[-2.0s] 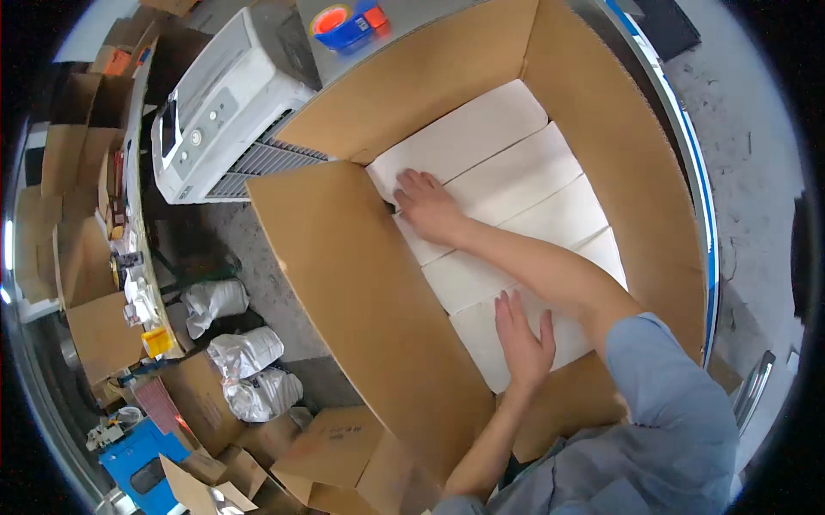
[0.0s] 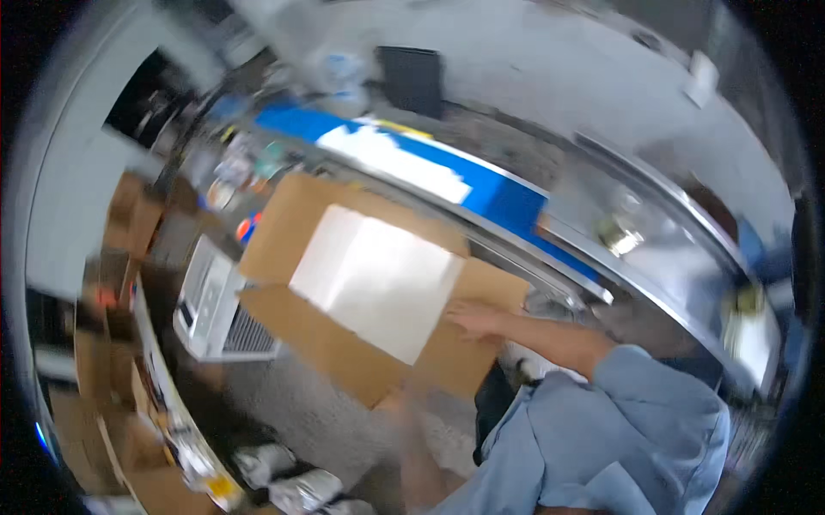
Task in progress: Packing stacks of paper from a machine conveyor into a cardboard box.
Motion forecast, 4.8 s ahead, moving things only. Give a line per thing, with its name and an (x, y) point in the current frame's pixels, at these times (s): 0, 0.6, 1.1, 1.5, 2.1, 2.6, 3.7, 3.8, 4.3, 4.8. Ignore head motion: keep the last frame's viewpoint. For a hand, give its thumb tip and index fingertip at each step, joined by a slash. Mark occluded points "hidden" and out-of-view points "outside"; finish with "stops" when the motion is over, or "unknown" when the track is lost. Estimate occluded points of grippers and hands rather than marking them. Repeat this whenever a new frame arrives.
left hand: (392, 382)/(390, 384) (529, 272)/(546, 278) (698, 299)/(692, 294) (725, 310)/(704, 311) (727, 314)/(718, 314) (731, 315)/(723, 315) (726, 327)/(718, 330) (726, 329)/(718, 331) (720, 324)/(716, 326) (725, 311)/(726, 317)
right hand: (463, 343)/(451, 325) (573, 367)/(577, 354) (605, 400)/(611, 394) (626, 399)/(631, 392) (688, 401)/(691, 391) (722, 337)/(726, 325) (724, 370)/(726, 366) (721, 375)/(722, 372) (718, 369)/(719, 366) (723, 341)/(740, 332)

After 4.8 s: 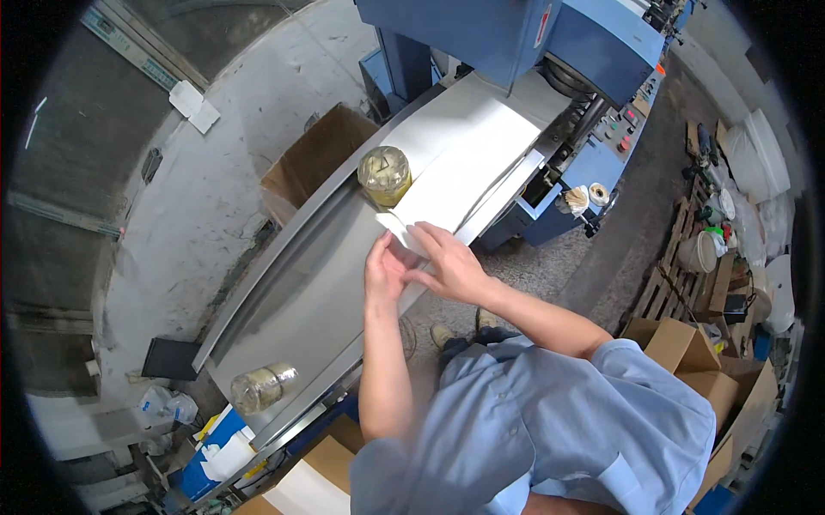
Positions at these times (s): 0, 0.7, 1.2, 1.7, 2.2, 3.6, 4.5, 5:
small folded white paper piece: (402, 233) (454, 218) (464, 226) (473, 216) (503, 204) (381, 267) (403, 229) hidden
left hand: (386, 235)/(399, 225) (400, 221)/(406, 217) (403, 221)/(405, 220) (407, 218)/(407, 215) (405, 219)/(405, 219) (356, 233)/(395, 224) (396, 226)/(391, 232) (399, 222)/(388, 223)
right hand: (417, 265)/(416, 227) (478, 219)/(478, 210) (478, 233)/(482, 232) (488, 225)/(482, 217) (500, 233)/(488, 224) (403, 284)/(409, 279) (430, 246)/(429, 236) (440, 260)/(445, 247)

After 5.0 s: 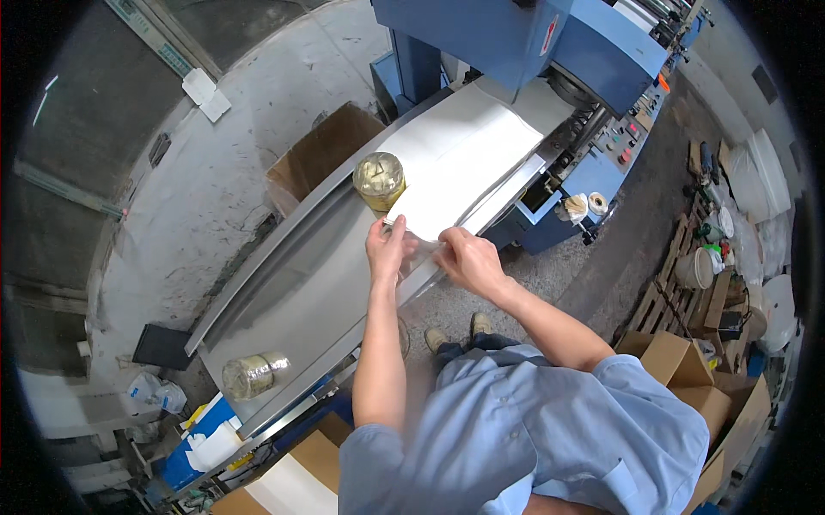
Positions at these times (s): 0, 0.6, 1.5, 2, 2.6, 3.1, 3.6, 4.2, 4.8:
clear jar weight with silvery top: (254, 375) (254, 375) (257, 370) (333, 299) stops
long white paper stack: (464, 171) (464, 171) (464, 171) (464, 171) (464, 171) (462, 176) (458, 178) (458, 177) (436, 192)
left hand: (402, 217)/(391, 218) (393, 215)/(386, 211) (234, 350)/(208, 364) (331, 294)/(300, 279) (348, 196)/(343, 195) (403, 230)/(391, 227) (403, 230)/(389, 227) (409, 235)/(391, 227) (383, 239)/(373, 236)
right hand: (440, 255)/(446, 242) (406, 269)/(400, 265) (391, 265)/(398, 224) (395, 266)/(403, 225) (396, 269)/(402, 230) (511, 160)/(519, 148) (520, 156)/(527, 145) (519, 155)/(520, 146) (497, 180)/(500, 169)

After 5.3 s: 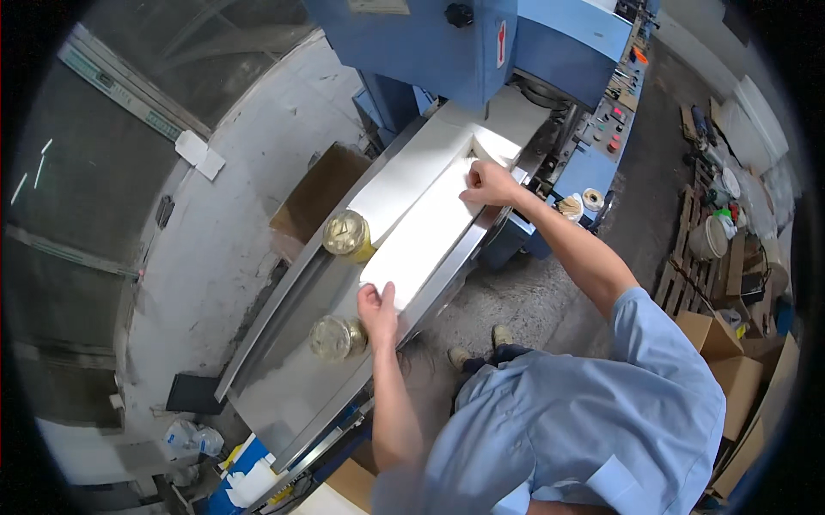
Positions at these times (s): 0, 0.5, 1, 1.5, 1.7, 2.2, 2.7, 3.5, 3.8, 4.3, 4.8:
long white paper stack: (421, 234) (406, 258) (406, 252) (410, 241) (400, 261) (323, 480) outside (365, 514) stops
left hand: (389, 284)/(376, 283) (348, 302)/(342, 313) (370, 286)/(358, 296) (367, 299)/(348, 294) (350, 332)/(330, 326) (342, 500)/(328, 500) outside outside outside outside outside
right hand: (463, 196)/(477, 187) (441, 193)/(458, 183) (426, 223)/(446, 198) (445, 226)/(459, 172) (442, 246)/(455, 183) (336, 451)/(305, 406) outside/(298, 510) (349, 493)/(327, 480) (348, 489)/(331, 480) (359, 483)/(344, 477) (358, 489)/(343, 483)

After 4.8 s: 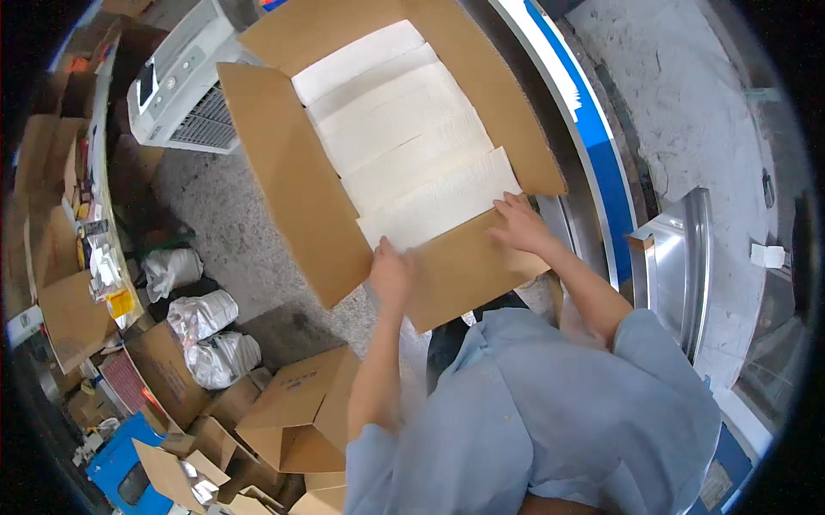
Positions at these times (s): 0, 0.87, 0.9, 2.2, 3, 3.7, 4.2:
clear jar weight with silvery top: (670, 365) (670, 365) (670, 365) (639, 428) (639, 448) stops
yellow jar weight: (678, 386) (678, 386) (678, 386) (678, 386) (680, 377) (683, 333) (683, 333)
long white paper stack: (665, 419) (665, 419) (665, 419) (665, 419) (665, 419) (667, 395) (661, 395)
left hand: (410, 251)/(384, 239) (496, 332)/(493, 317) (501, 336)/(500, 320) (634, 426)/(648, 405) (676, 390)/(691, 378) (670, 377)/(668, 368) (669, 385)/(669, 376)
right hand: (492, 233)/(498, 202) (539, 326)/(555, 295) (543, 335)/(559, 303) (635, 462)/(637, 458) (661, 395)/(677, 404) (666, 412)/(672, 409) (655, 429)/(656, 431)

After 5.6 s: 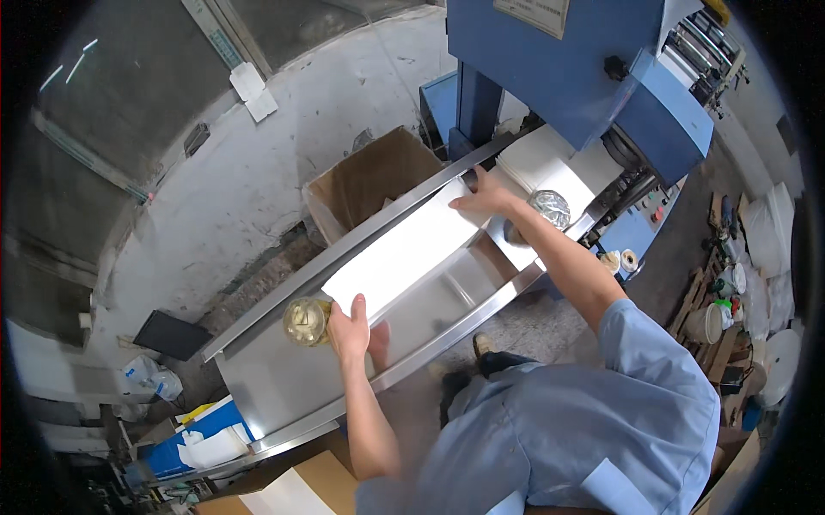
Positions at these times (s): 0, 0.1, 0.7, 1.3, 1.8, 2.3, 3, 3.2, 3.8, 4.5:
long white paper stack: (402, 251) (403, 248) (408, 246) (388, 318) (331, 497) outside (307, 504) (311, 500) stops
left hand: (359, 297)/(341, 298) (360, 292)/(343, 294) (375, 265)/(354, 258) (361, 381)/(320, 382) outside outside outside outside outside outside
right hand: (451, 201)/(467, 180) (454, 207)/(469, 188) (449, 231)/(462, 197) (442, 302)/(439, 239) (343, 486)/(306, 447) outside/(267, 513) (290, 494)/(271, 475) (291, 492)/(274, 473) (294, 490)/(273, 470) (313, 490)/(288, 480)

